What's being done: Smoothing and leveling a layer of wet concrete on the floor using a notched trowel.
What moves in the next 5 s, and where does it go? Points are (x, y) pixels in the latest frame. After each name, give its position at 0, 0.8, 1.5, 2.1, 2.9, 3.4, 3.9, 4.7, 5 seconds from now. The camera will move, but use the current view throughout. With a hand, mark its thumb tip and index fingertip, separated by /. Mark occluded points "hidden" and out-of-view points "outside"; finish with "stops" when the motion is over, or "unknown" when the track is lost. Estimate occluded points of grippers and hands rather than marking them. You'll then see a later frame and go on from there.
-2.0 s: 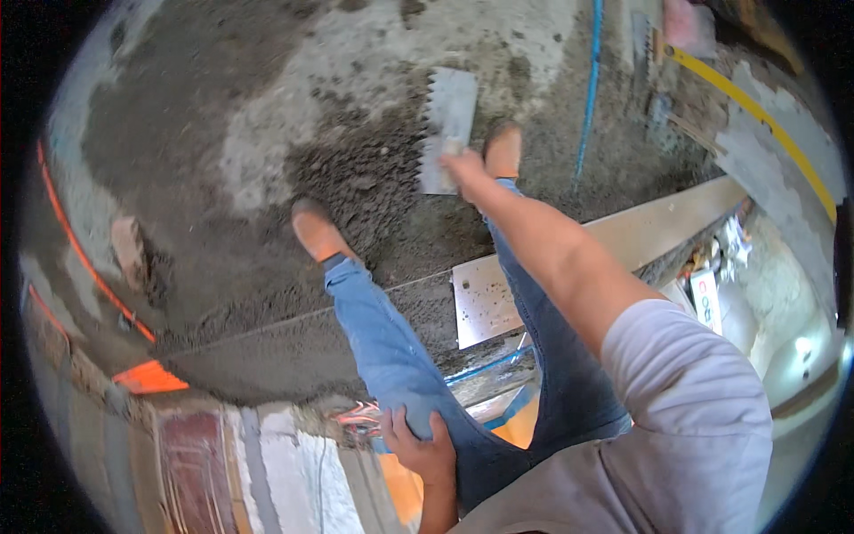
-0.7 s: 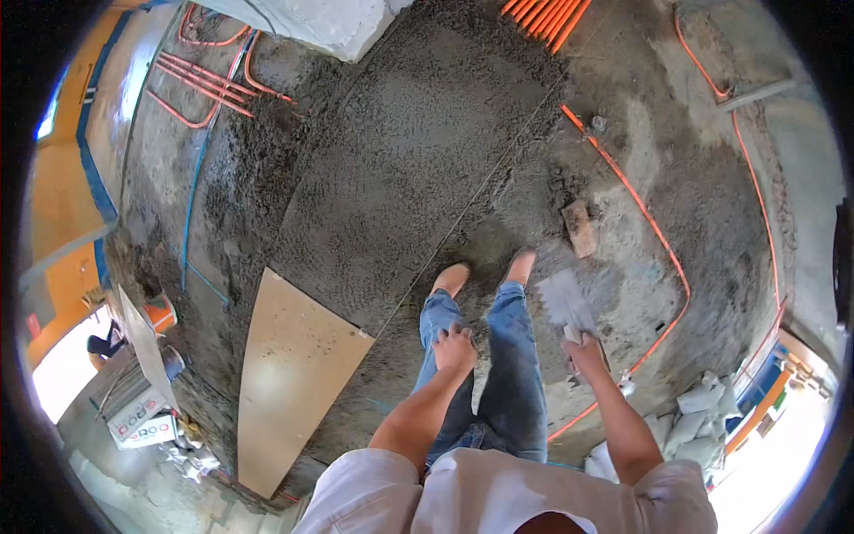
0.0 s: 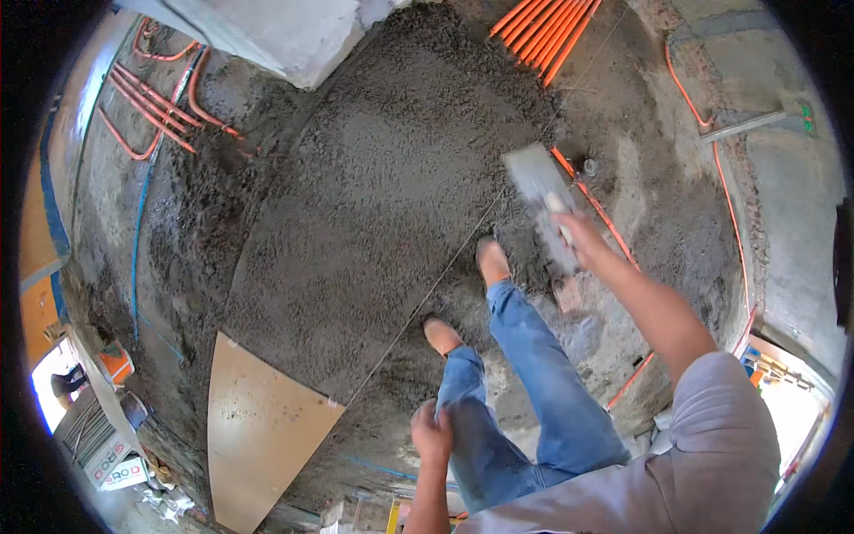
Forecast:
notched steel trowel with pale handle: (547, 207) (502, 85) (375, 101) (392, 90) (425, 51) (381, 90) (318, 182) (335, 138) (346, 130)
left hand: (442, 410)/(434, 403) (370, 322)/(364, 315) (378, 336)/(371, 329) (377, 331)/(372, 325) (377, 330)/(373, 325) (380, 329)/(374, 322) (387, 344)/(379, 337) (387, 356)/(379, 348) (394, 351)/(382, 345)
right hand: (553, 216)/(554, 213) (500, 74)/(503, 75) (378, 112)/(384, 108) (401, 106)/(402, 96) (423, 56)/(430, 58) (391, 80)/(389, 83) (327, 174)/(328, 176) (344, 142)/(352, 141) (354, 123)/(357, 124)

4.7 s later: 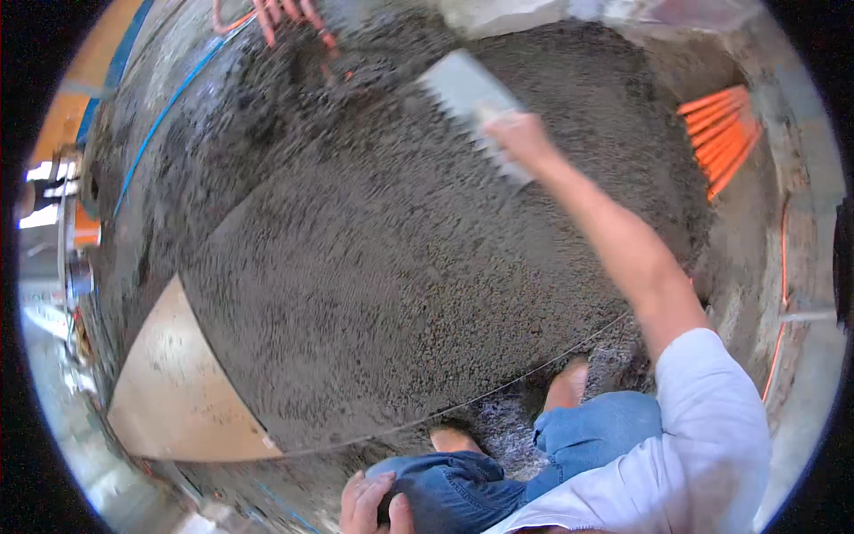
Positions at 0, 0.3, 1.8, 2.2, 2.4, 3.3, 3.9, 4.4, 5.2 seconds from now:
notched steel trowel with pale handle: (479, 112) (502, 112) (256, 246) (237, 282) (225, 257) (230, 292) (248, 234) (288, 178) (298, 224)
left hand: (398, 493)/(391, 476) (414, 491)/(399, 475) outside outside outside outside outside outside outside
right hand: (492, 124)/(497, 132) (520, 108)/(519, 114) (249, 246)/(264, 248) (243, 286)/(255, 280) (228, 269)/(239, 259) (231, 308)/(239, 295) (243, 254)/(254, 240) (267, 171)/(280, 173) (297, 244)/(307, 229)

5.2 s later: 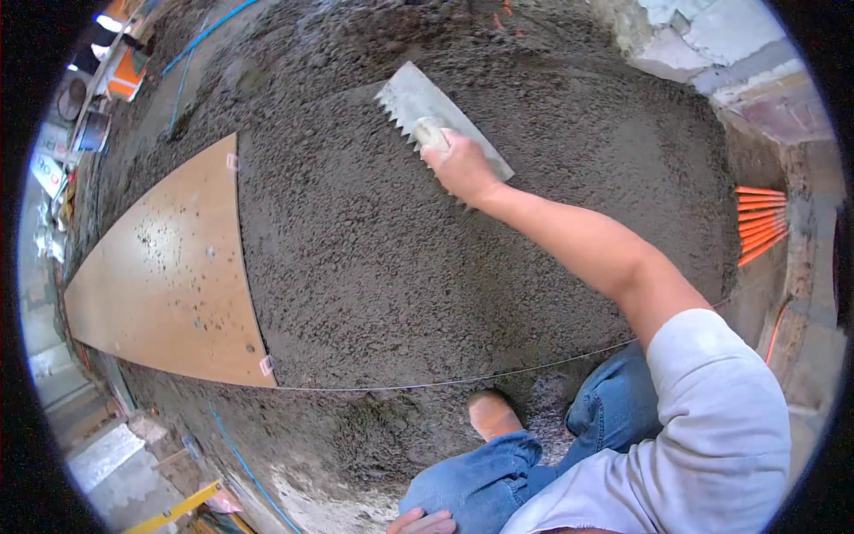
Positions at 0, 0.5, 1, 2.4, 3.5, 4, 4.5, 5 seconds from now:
notched steel trowel with pale handle: (435, 129) (523, 80) (481, 70) (337, 249) (388, 311) (447, 268) (343, 243) (381, 93)
left hand: outside/(431, 525) outside/(436, 529) outside outside outside outside outside outside
right hand: (428, 147)/(436, 140) (524, 73)/(528, 85) (475, 48)/(477, 59) (352, 218)/(362, 223) (418, 315)/(416, 301) (466, 303)/(466, 291) (354, 273)/(358, 258) (367, 102)/(366, 104)

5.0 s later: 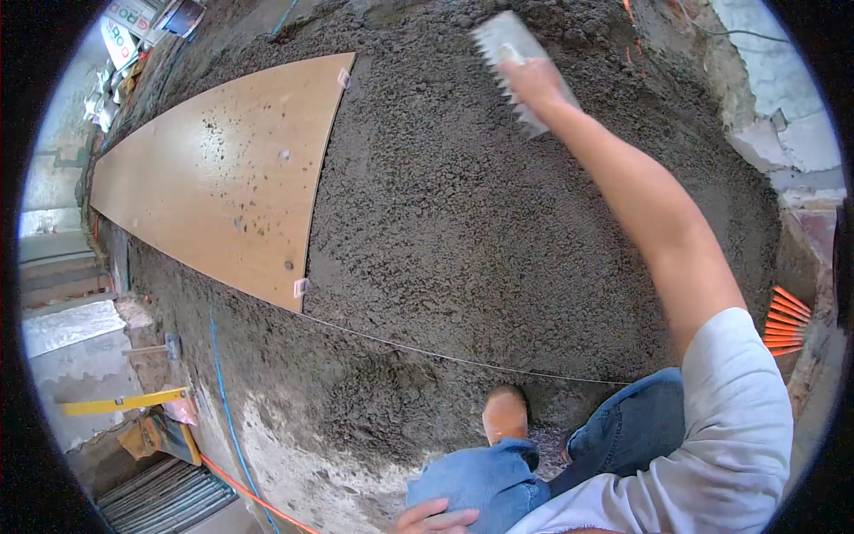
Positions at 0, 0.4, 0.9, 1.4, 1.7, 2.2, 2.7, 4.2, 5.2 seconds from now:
notched steel trowel with pale handle: (522, 72) (505, 68) (444, 91) (453, 69) (438, 90) (433, 110) (412, 118) (724, 382) (703, 326)
left hand: outside/(466, 525) outside/(451, 516) outside/(440, 521) outside outside outside/(437, 529) outside/(431, 521) (547, 499)/(550, 475) (630, 470)/(653, 444)
right hand: (508, 74)/(503, 76) (494, 56)/(497, 67) (442, 82)/(445, 94) (432, 69)/(445, 82) (453, 68)/(450, 77) (449, 94)/(451, 101) (415, 98)/(415, 106) (718, 399)/(712, 396) (706, 331)/(695, 331)

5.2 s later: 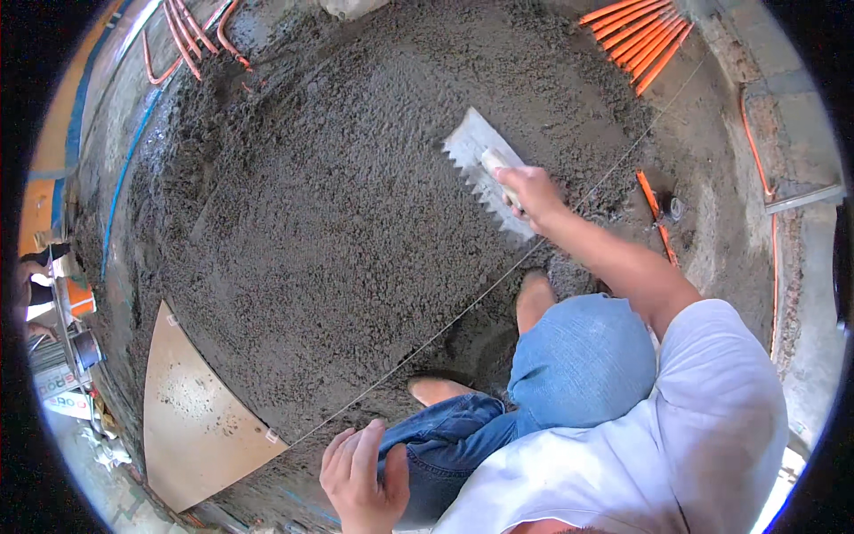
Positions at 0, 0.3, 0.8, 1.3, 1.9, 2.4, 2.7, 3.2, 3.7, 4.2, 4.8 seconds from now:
notched steel trowel with pale handle: (492, 171) (483, 160) (463, 153) (567, 205) (585, 211) (480, 144) (508, 150) (674, 293) (485, 205) (437, 165) (668, 289)
left hand: (392, 448)/(376, 422) (394, 446)/(374, 417) (421, 452)/(401, 428) (427, 455)/(412, 430) (423, 452)/(409, 422) (417, 453)/(396, 422) (422, 462)/(400, 431) (431, 449)/(416, 419) (429, 461)/(407, 435) (438, 458)/(414, 433) (430, 444)/(411, 419)
right hand: (496, 173)/(496, 182) (485, 147)/(485, 159) (457, 128)/(461, 141) (586, 194)/(578, 200) (611, 225)/(610, 236) (480, 118)/(482, 132) (510, 125)/(510, 139) (677, 328)/(684, 309) (508, 206)/(509, 216) (432, 149)/(438, 161) (676, 339)/(678, 320)

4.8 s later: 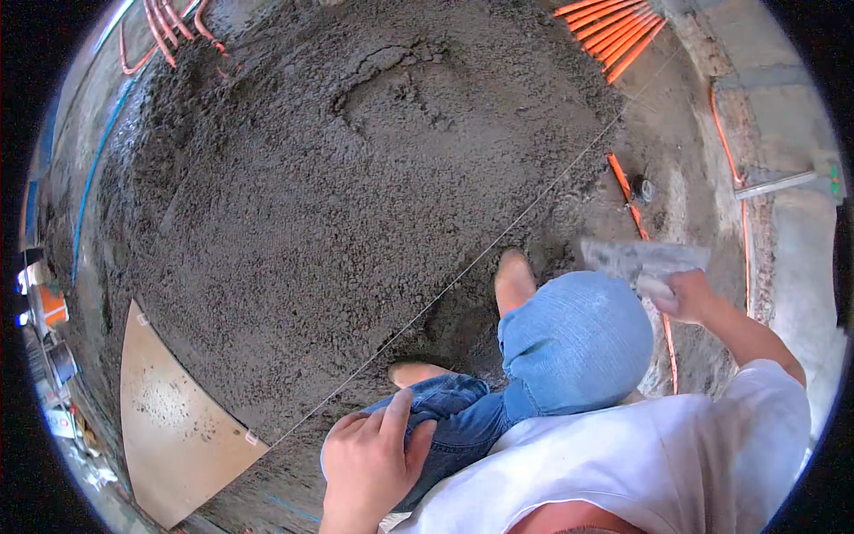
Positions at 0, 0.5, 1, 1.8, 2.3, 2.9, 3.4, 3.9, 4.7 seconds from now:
notched steel trowel with pale handle: (646, 266) (495, 200) (497, 178) (542, 195) (498, 134) (654, 275) (425, 113) (420, 95) (622, 218)
left hand: (427, 425)/(406, 399) (414, 444)/(390, 413) (428, 438)/(401, 408) (414, 434)/(395, 398) (420, 444)/(394, 412) (423, 427)/(404, 392) (415, 438)/(389, 410) (426, 436)/(401, 408) (427, 429)/(409, 393)
right hand: (657, 313)/(657, 296) (512, 200)/(510, 208) (501, 168)/(497, 172) (561, 197)/(554, 210) (501, 111)/(499, 125) (662, 314)/(666, 295) (429, 104)/(434, 119) (417, 81)/(423, 94) (640, 257)/(640, 248)

